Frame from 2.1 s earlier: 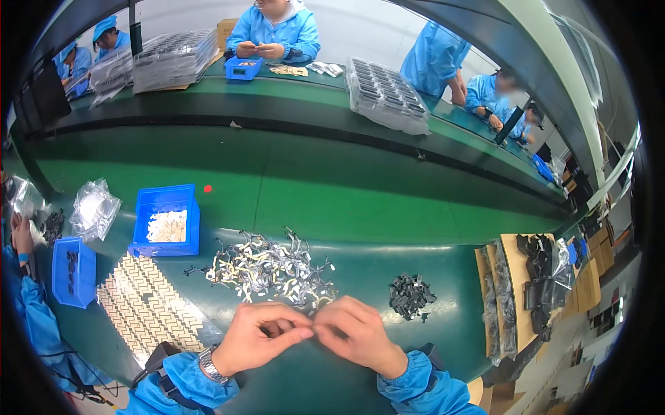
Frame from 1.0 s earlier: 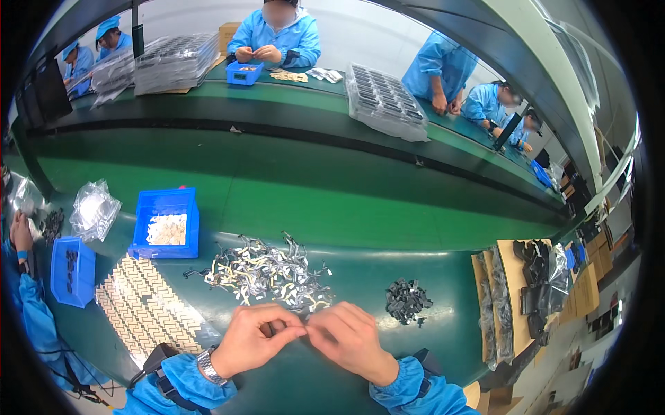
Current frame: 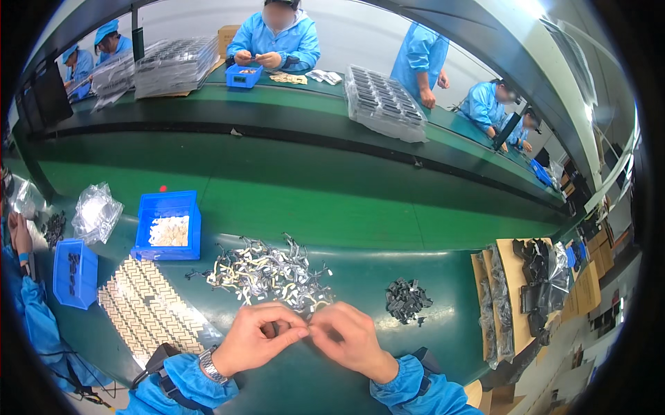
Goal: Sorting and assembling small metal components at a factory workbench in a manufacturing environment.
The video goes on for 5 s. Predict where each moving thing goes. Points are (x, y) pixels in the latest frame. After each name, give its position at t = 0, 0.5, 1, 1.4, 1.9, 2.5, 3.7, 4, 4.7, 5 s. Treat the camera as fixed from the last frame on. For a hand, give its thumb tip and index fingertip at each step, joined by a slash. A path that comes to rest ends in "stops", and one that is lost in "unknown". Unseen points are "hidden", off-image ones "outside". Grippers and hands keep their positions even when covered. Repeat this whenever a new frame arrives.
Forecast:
small black plastic part: (309, 327) (305, 329) (313, 309) (313, 311) (309, 313) (304, 314) (310, 314) (311, 316) (310, 313) (315, 317)
small flat dark cover piece: hidden hidden hidden hidden hidden hidden hidden (74, 238) (294, 309) (303, 321)
left hand: (305, 333)/(303, 327) (302, 336)/(297, 334) (278, 318)/(274, 316) (150, 206)/(154, 211) (216, 301)/(213, 291) (207, 283)/(204, 286) (85, 273)/(86, 270) (72, 244)/(73, 239) (283, 315)/(290, 302) (290, 326)/(296, 313)
right hand: (309, 329)/(314, 322) (308, 331)/(314, 326) (314, 314)/(320, 307) (313, 315)/(319, 311) (309, 318)/(316, 315) (304, 318)/(308, 313) (311, 319)/(318, 316) (312, 319)/(318, 316) (310, 319)/(316, 314) (316, 324)/(322, 317)

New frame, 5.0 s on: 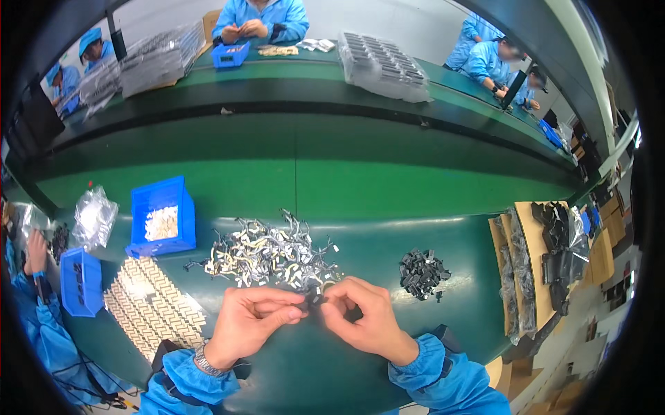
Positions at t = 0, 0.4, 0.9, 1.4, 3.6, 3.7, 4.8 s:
small black plastic part: (319, 301) (312, 312) (317, 311) (317, 311) stops
left hand: (293, 311)/(298, 297) (293, 317)/(297, 304) (297, 320)/(298, 313) stops
right hand: (320, 307)/(326, 300) (313, 318)/(319, 312) stops

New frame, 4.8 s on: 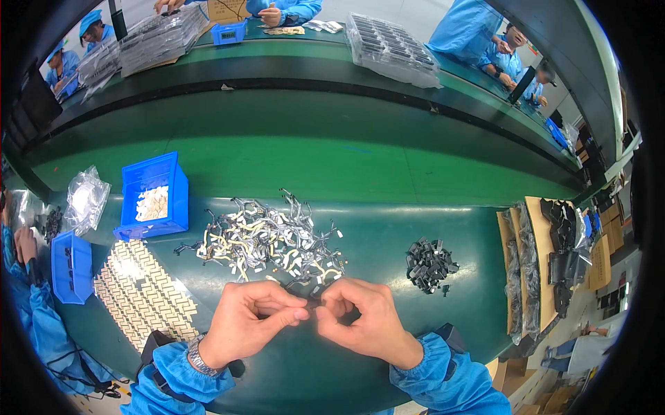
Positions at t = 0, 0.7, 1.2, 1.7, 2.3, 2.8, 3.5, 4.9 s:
right hand: (318, 313)/(328, 304) (317, 312)/(328, 304) (317, 313)/(330, 306) (317, 313)/(328, 305) (316, 313)/(329, 307) (317, 314)/(327, 305) (314, 309)/(329, 305) (318, 315)/(313, 310)

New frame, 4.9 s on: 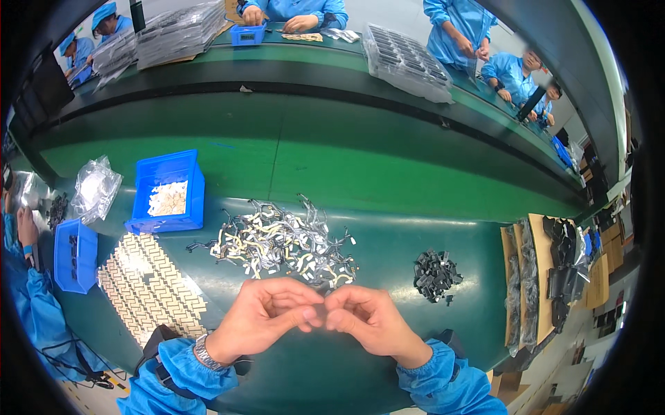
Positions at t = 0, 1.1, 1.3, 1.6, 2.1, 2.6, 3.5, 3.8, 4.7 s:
right hand: (328, 318)/(323, 313) (328, 317)/(330, 312) (336, 310)/(329, 301) (329, 315)/(325, 298) (322, 327)/(327, 303) (331, 315)/(330, 300) (328, 323)/(329, 300) (328, 316)/(330, 299) (347, 264)/(370, 242)

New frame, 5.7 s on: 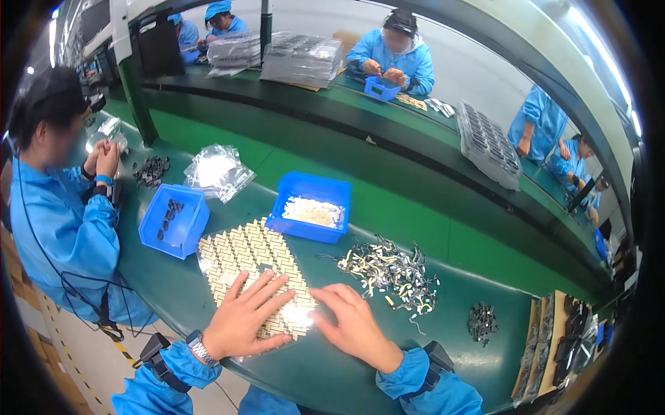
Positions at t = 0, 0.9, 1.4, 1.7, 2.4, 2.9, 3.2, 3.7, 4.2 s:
small beige adhesive strip: hidden hidden hidden hidden hidden (317, 314) (361, 324) (393, 319) (396, 312)
right hand: (313, 318)/(313, 297) (318, 317)/(309, 305) (317, 317)/(308, 305) (316, 316)/(310, 304) (311, 309)/(309, 303) (323, 315)/(322, 309) (368, 322)/(366, 319) (399, 317)/(404, 312) (402, 317)/(420, 307)

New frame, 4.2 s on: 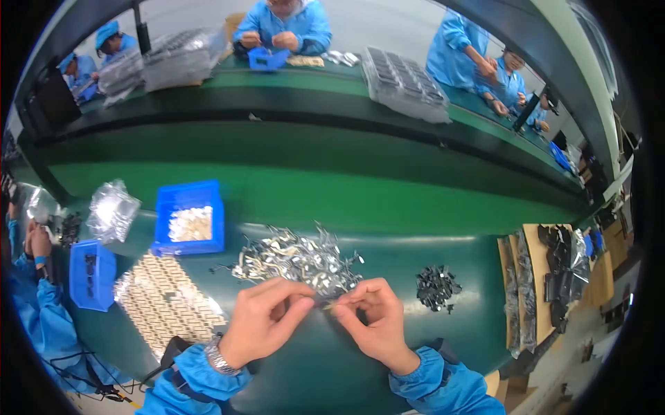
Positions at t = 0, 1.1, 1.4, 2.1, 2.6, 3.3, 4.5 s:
left hand: (309, 301)/(311, 292) (327, 317)/(326, 312) (328, 319)/(327, 313) (329, 321)/(331, 316) (328, 321)/(329, 317) (320, 291)/(313, 287) (310, 328)/(331, 318)
right hand: (337, 309)/(354, 294) (338, 318)/(339, 306) (337, 317)/(338, 306) (340, 316)/(340, 307) (340, 317)/(342, 310) (284, 246)/(285, 241) (346, 329)/(339, 332)

